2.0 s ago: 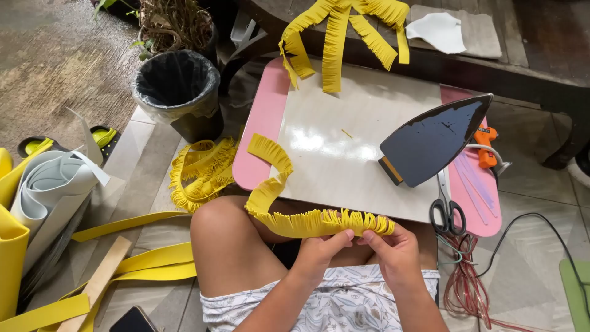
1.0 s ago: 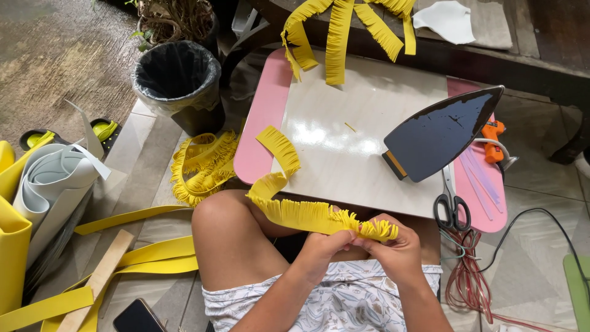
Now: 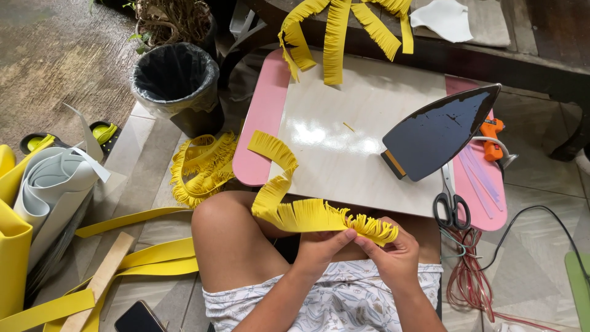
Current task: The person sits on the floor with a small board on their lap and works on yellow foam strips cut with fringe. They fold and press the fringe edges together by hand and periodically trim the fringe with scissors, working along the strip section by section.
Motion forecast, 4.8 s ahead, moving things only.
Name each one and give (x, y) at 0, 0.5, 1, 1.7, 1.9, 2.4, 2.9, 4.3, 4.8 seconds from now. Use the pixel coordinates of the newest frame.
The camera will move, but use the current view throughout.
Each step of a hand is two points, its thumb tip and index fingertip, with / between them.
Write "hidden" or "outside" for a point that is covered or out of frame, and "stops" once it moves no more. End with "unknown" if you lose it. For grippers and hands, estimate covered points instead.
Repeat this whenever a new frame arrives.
yellow fringed foam strip: (290, 218) (293, 241) (293, 233) (291, 217) (291, 217) (290, 212) (291, 207) (290, 211) (290, 213)
left hand: (350, 237)/(344, 220) (353, 233)/(340, 221) (350, 233)/(354, 227) (346, 235)/(344, 221) (345, 236)/(345, 223) (339, 229)/(340, 219) (345, 237)/(344, 223) (339, 230)/(337, 220) (336, 230)/(334, 217)
right hand: (357, 242)/(362, 229) (356, 241)/(362, 237) (364, 235)/(374, 233) (358, 233)/(359, 224) (358, 236)/(356, 229) (364, 234)/(363, 203) (356, 237)/(355, 224) (349, 236)/(354, 225) (355, 232)/(356, 233)

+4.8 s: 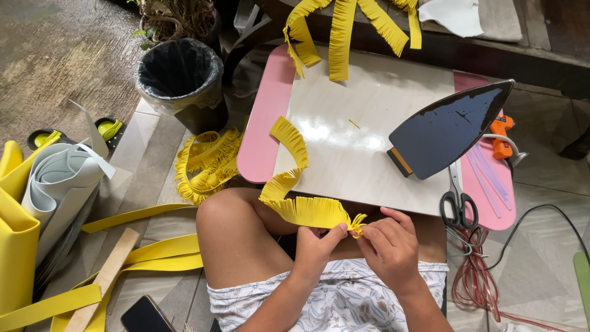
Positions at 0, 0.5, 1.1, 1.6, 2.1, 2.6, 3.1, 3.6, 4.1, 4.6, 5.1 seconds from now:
yellow fringed foam strip: (295, 211) (296, 210) (296, 211) (298, 208) (300, 211) (295, 206) (296, 208) (297, 206) (338, 162) (296, 200) (295, 199)
left hand: (342, 229)/(340, 216) (344, 232)/(344, 223) (344, 229)/(345, 221) (348, 236)/(345, 217) (353, 238)/(347, 219) (340, 225)/(342, 216) (346, 228)/(346, 221) (341, 225)/(343, 217) (354, 235)/(354, 230) (339, 219)/(347, 221) (329, 213)/(337, 219)
right hand: (361, 231)/(362, 233) (345, 247)/(354, 224) (355, 237)/(353, 231) (357, 229)/(356, 224) (364, 228)/(363, 224) (357, 238)/(365, 219) (352, 232)/(356, 231) (353, 232)/(353, 223) (367, 222)/(373, 220) (352, 238)/(360, 214) (397, 212)/(374, 210)

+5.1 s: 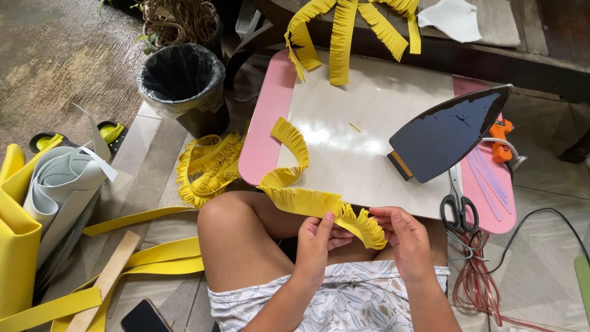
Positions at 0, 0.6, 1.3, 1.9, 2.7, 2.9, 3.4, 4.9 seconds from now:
yellow fringed foam strip: (295, 201) (296, 207) (295, 207) (294, 197) (287, 197) (284, 197) (285, 199) (285, 207)
left hand: (329, 214)/(336, 220) (350, 236)/(351, 226) (344, 230)/(342, 218) (349, 230)/(346, 220) (333, 224)/(338, 220) (331, 220)/(335, 215) (331, 208)/(335, 203) (347, 220)/(351, 214)
right hand: (396, 213)/(373, 211) (363, 240)/(364, 225) (362, 245)/(355, 230) (362, 239)/(368, 223) (348, 240)/(343, 226) (345, 237)/(339, 221) (373, 222)/(372, 214) (379, 225)/(388, 198)

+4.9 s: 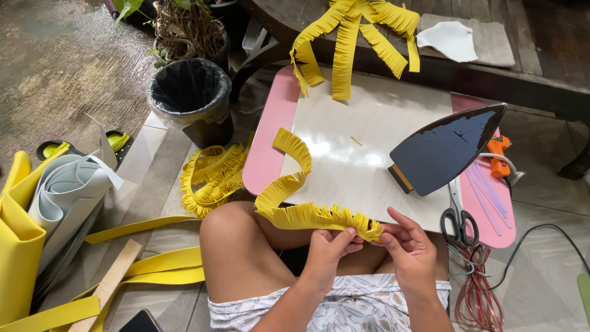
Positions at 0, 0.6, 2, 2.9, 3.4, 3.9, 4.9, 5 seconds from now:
yellow fringed foam strip: (290, 218) (297, 208) (312, 213) (323, 211) (322, 210) (324, 204) (365, 132) (366, 134)
left hand: (351, 231)/(355, 225) (357, 239)/(361, 233) (356, 241)/(359, 235) (362, 244)/(361, 239) (361, 242)/(360, 233) (360, 237)/(359, 228) (371, 144)/(367, 141) (371, 146)/(368, 145)
right hand: (383, 237)/(391, 211) (376, 238)/(379, 212) (379, 237)/(377, 220) (369, 243)/(374, 237) (372, 235)/(376, 233) (380, 241)/(372, 237) (415, 205)/(417, 194) (417, 205)/(417, 195)

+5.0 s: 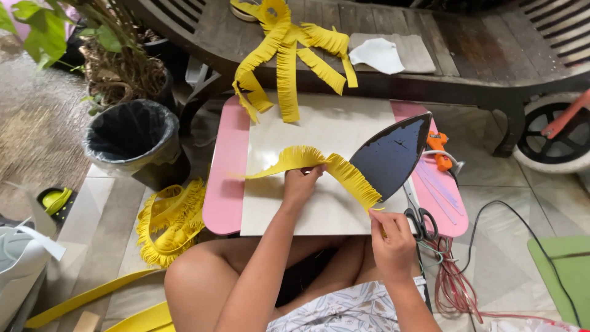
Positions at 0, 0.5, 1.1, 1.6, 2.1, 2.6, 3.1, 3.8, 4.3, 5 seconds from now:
yellow fringed foam strip: (315, 158) (316, 163) (319, 167) (320, 167) (320, 169) (317, 167) (322, 167) (321, 169) (321, 170) (318, 172)
black-handled scissors: (415, 212) (415, 212) (415, 212) (415, 212) (410, 212) (450, 232) (392, 226) (393, 217) stops
left hand: (323, 168)/(320, 166) (329, 167)/(320, 171) (335, 176)/(317, 165) (340, 170)/(313, 167) (341, 172)/(313, 169) (332, 176)/(317, 171) (335, 176)/(315, 164) (337, 175)/(324, 178) (336, 180)/(328, 179) (334, 176)/(330, 177)
right hand: (373, 220)/(371, 211) (379, 211)/(384, 209) (376, 210)/(383, 211) (415, 203)/(425, 206) (405, 223)/(414, 211) (450, 243)/(450, 226) (401, 239)/(401, 235) (407, 226)/(405, 225) (411, 223)/(407, 223) (409, 224)/(408, 222)

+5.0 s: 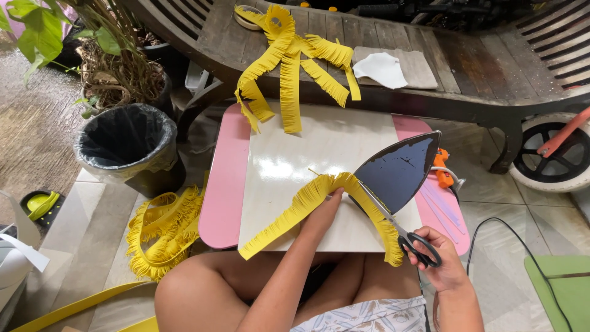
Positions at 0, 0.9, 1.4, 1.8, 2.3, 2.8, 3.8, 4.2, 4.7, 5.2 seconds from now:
black-handled scissors: (397, 231) (393, 234) (396, 231) (399, 231) (400, 231) (390, 234) (397, 229) (397, 244) (407, 244) (411, 241)
right hand: (416, 242)/(415, 239) (410, 246)/(411, 249) (413, 243)/(412, 244) (418, 241)/(414, 241) (422, 242)/(417, 243) (408, 244)/(407, 247) (414, 240)/(410, 236) (410, 255)/(413, 257) (425, 257)/(425, 260) (432, 254)/(426, 252)

